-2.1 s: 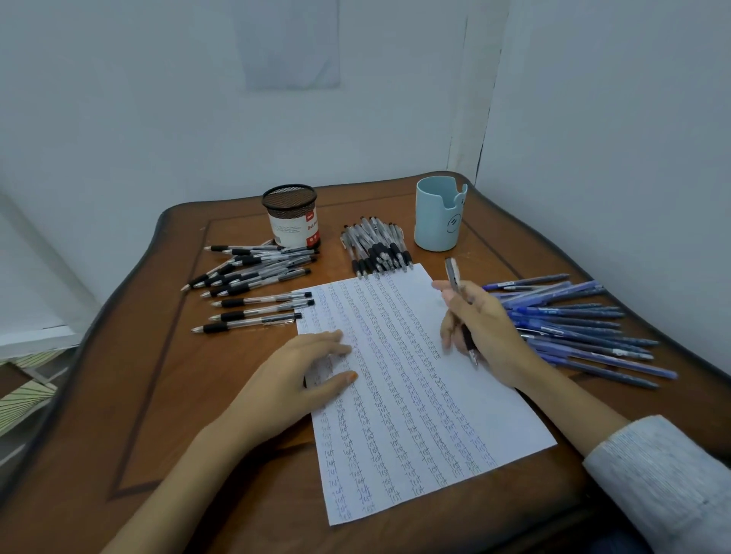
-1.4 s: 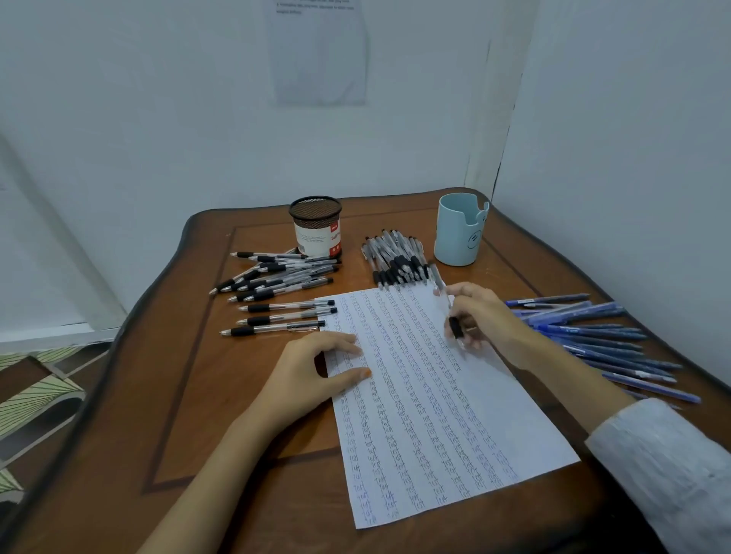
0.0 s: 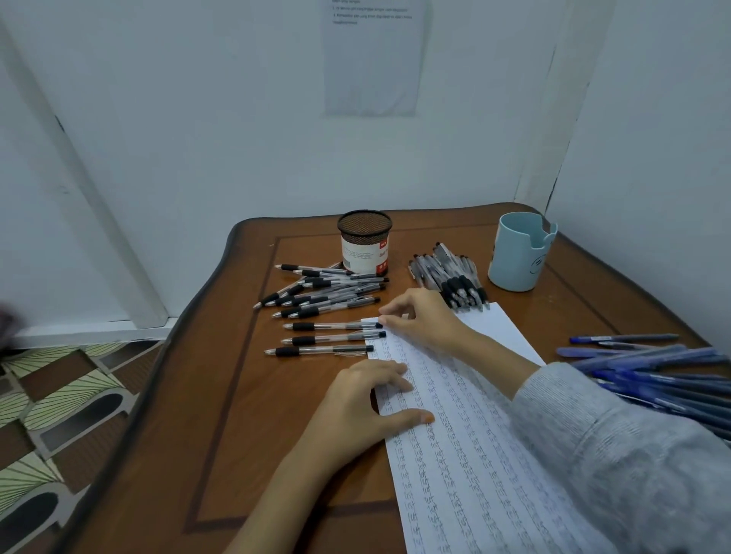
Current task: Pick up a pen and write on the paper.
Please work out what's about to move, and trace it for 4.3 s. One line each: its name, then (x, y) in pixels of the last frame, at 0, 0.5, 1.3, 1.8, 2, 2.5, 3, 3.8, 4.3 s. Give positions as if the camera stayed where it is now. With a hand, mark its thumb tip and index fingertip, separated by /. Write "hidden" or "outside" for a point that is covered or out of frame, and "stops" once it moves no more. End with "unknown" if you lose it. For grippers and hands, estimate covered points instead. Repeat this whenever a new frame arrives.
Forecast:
clear pen with black grip: (332, 326) (354, 327) (559, 376) (571, 371) (577, 366) (582, 370) (577, 370) (586, 371) (584, 368)
right hand: (378, 316)/(376, 310) (403, 324)/(399, 317) (559, 302)/(546, 304) (557, 335)/(503, 352) (546, 339)/(518, 358) (517, 371)/(548, 398) (522, 376)/(546, 392) (527, 381)/(560, 397) (528, 377)/(547, 391)

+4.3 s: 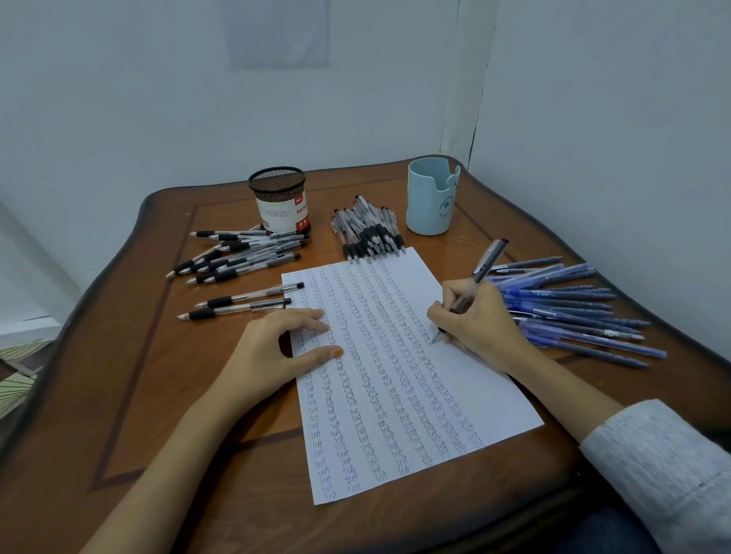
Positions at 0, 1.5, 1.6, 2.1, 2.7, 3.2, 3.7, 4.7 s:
clear pen with black grip: (471, 289) (450, 292) (446, 287) (371, 215) hidden hidden hidden hidden
clear pen with black grip: (249, 296) (249, 296) (249, 296) (249, 296) (249, 296) (251, 292) (385, 261) (450, 296)
left hand: (341, 354)/(333, 330) (339, 354)/(331, 329) (337, 354)/(332, 329) (336, 350)/(332, 326) (337, 348)/(331, 324) (338, 348)/(331, 325) (337, 352)/(331, 329) (348, 370)/(340, 325)
right hand: (431, 306)/(444, 315) (436, 267)/(436, 274) (434, 263)/(432, 272) (367, 203)/(370, 203) (318, 249)/(318, 247) (294, 283)/(296, 281) (399, 223)/(390, 225) (448, 262)/(411, 291)

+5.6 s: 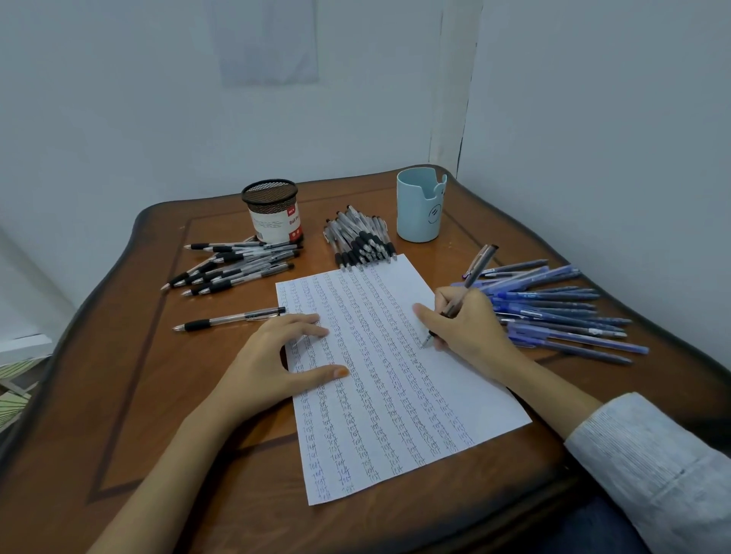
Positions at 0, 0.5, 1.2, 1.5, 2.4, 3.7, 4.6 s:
clear pen with black grip: (460, 295) (459, 298) (464, 298) (465, 298) (449, 297) (367, 220) hidden
right hand: (414, 306)/(437, 324) (422, 318)/(437, 327) (424, 317)/(441, 326) (425, 315)/(441, 324) (437, 275)/(422, 287) (371, 224)/(373, 222) (309, 264)/(307, 261)

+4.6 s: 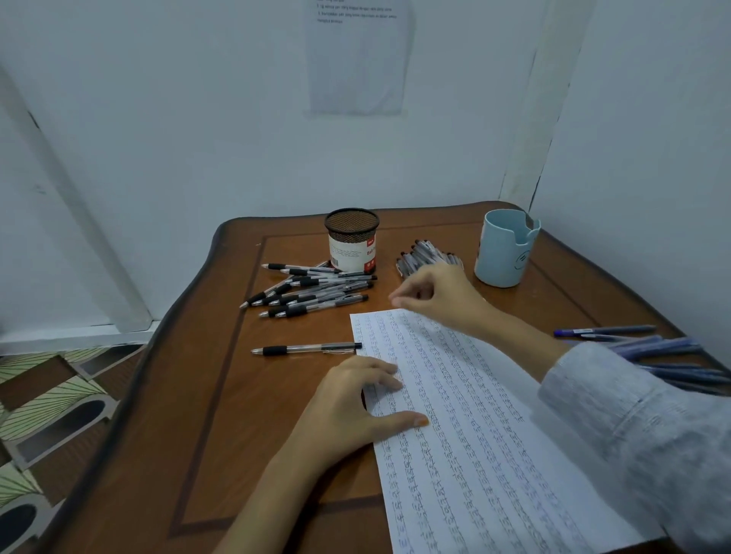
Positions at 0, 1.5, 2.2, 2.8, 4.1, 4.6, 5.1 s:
clear pen with black grip: (307, 348) (529, 389) (573, 367) (577, 370) (576, 372) (574, 371) (593, 367)
left hand: (429, 424)/(411, 383) (424, 427)/(407, 393) stops
right hand: (392, 301)/(390, 298) (508, 321)/(483, 313) (545, 337)/(550, 369) (508, 368)/(541, 394) (522, 382)/(550, 397) (523, 383)/(553, 397) (528, 361)/(555, 388)

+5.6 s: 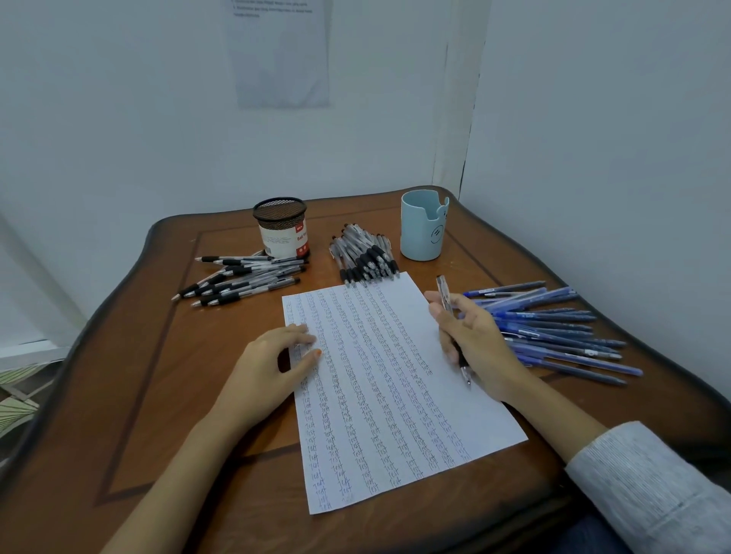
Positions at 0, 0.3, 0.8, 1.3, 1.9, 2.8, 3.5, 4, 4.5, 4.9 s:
clear pen with black grip: (453, 329) (448, 333) (396, 245) (384, 249) (375, 245) hidden hidden hidden hidden hidden
clear pen with black grip: (254, 291) (254, 291) (254, 291) (254, 291) (254, 291) (303, 262) (430, 294) (452, 322) (466, 323) (467, 325)
right hand: (431, 301)/(422, 293) (436, 302)/(416, 309) (399, 254)/(399, 251) (393, 246)/(392, 267) (313, 260)/(307, 260) (319, 247)/(318, 246) (423, 231)/(407, 247) (421, 303)/(412, 330) (418, 326)/(442, 347) (432, 338)/(444, 350)

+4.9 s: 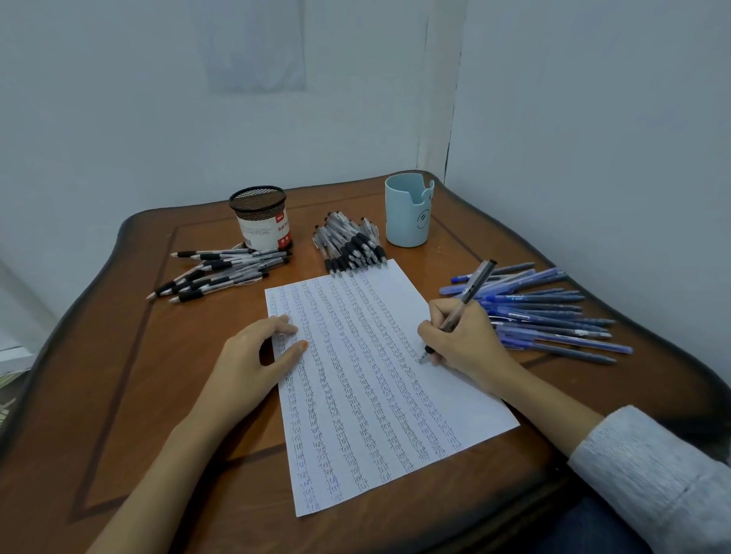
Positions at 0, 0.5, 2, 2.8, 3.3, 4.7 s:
clear pen with black grip: (457, 311) (456, 312) (443, 315) (439, 321) (416, 308) hidden
left hand: (304, 347)/(303, 328) (304, 347)/(303, 329) (304, 345)/(301, 327) (303, 346)/(301, 328) (303, 344)/(300, 327) (298, 333)/(299, 311)
right hand: (422, 325)/(434, 338) (421, 329)/(438, 343) (431, 289)/(414, 288) (436, 283)/(430, 288) (411, 311)/(413, 286) (301, 234)/(299, 237)

